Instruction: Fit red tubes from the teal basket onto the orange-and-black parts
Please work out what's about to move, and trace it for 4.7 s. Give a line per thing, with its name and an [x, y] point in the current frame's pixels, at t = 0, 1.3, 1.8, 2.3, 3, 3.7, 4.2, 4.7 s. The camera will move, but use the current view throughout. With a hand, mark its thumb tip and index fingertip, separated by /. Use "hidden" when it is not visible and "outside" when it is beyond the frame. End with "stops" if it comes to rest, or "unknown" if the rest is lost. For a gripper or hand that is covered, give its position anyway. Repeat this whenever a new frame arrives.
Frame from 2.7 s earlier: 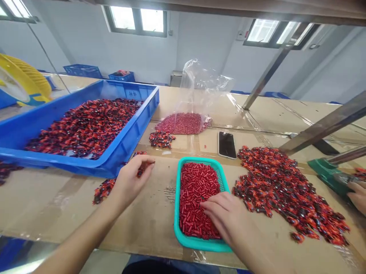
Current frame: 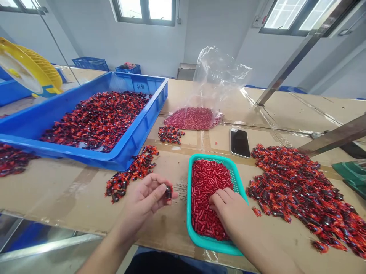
orange-and-black part: [168, 193] [195, 252] hidden hidden hidden hidden hidden hidden
orange-and-black part: hidden hidden hidden hidden hidden hidden [192, 232] [193, 244]
small red tube: hidden hidden hidden hidden hidden hidden [215, 242] [198, 247]
left hand: [168, 184]/[163, 185] [186, 252]/[203, 248] [188, 217]/[199, 217] [159, 167]/[159, 164] [153, 169]/[154, 171] unknown
right hand: [217, 197]/[213, 205] [196, 255]/[202, 245] unknown

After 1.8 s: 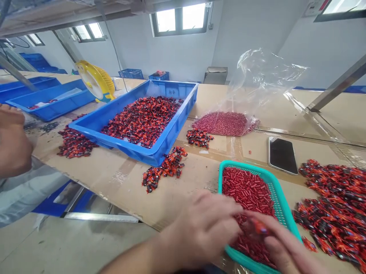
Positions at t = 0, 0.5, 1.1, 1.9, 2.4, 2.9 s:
orange-and-black part: hidden hidden hidden hidden [228, 235] [229, 248]
small red tube: hidden hidden hidden hidden [257, 254] [234, 254]
left hand: [222, 220]/[234, 223] [187, 166]/[187, 163] [181, 167]/[182, 169] unknown

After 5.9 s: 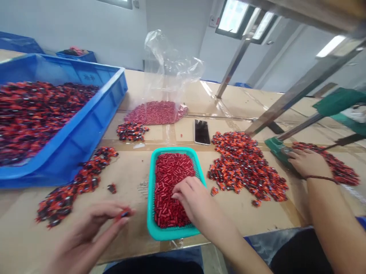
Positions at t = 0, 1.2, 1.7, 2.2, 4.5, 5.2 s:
orange-and-black part: hidden outside [157, 252] hidden hidden hidden
right hand: [174, 193]/[173, 193] outside/[134, 253] [158, 273]/[145, 262] [222, 172]/[225, 168] [223, 174]/[225, 166] [179, 191]/[183, 197]

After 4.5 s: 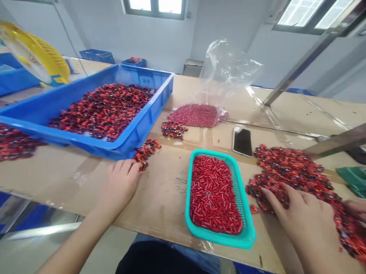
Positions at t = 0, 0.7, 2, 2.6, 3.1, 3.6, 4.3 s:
orange-and-black part: hidden [158, 187] [207, 264] hidden hidden hidden hidden
orange-and-black part: hidden hidden hidden hidden [121, 183] [147, 189] [189, 231]
small red tube: hidden hidden hidden hidden hidden [231, 205] [196, 242]
left hand: [139, 169]/[141, 168] [157, 186]/[159, 185] [187, 259]/[197, 267] [132, 171]/[132, 171] [121, 186]/[119, 183] [144, 193]/[145, 189] [196, 240]/[191, 227]
right hand: [271, 191]/[272, 184] [217, 194]/[218, 201] [210, 270]/[189, 239] [234, 195]/[230, 189] [214, 194]/[212, 197] [238, 207]/[230, 209] [200, 240]/[202, 248]

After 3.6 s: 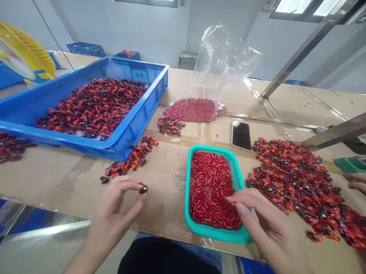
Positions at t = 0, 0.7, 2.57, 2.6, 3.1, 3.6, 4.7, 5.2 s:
orange-and-black part: [143, 189] [187, 232] hidden hidden hidden hidden hidden hidden
orange-and-black part: hidden hidden hidden hidden hidden [145, 194] [192, 241] [200, 253]
small red tube: [230, 201] [195, 243] hidden hidden hidden hidden hidden hidden
left hand: [140, 193]/[141, 189] [195, 241]/[189, 228] unknown
right hand: [238, 203]/[229, 205] [199, 240]/[201, 249] unknown

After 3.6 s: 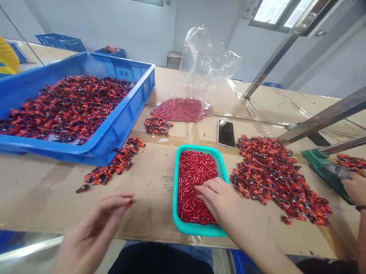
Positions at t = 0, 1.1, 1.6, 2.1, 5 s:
orange-and-black part: [131, 200] [179, 244] [186, 255] [195, 267] hidden
large heap of orange-and-black parts: [274, 177] [274, 177] [274, 177] [274, 177] [298, 171]
left hand: [124, 209]/[128, 203] [174, 238]/[175, 257] unknown
right hand: [202, 191]/[196, 191] [188, 242]/[188, 248] outside outside/[186, 250] [247, 170]/[249, 162]

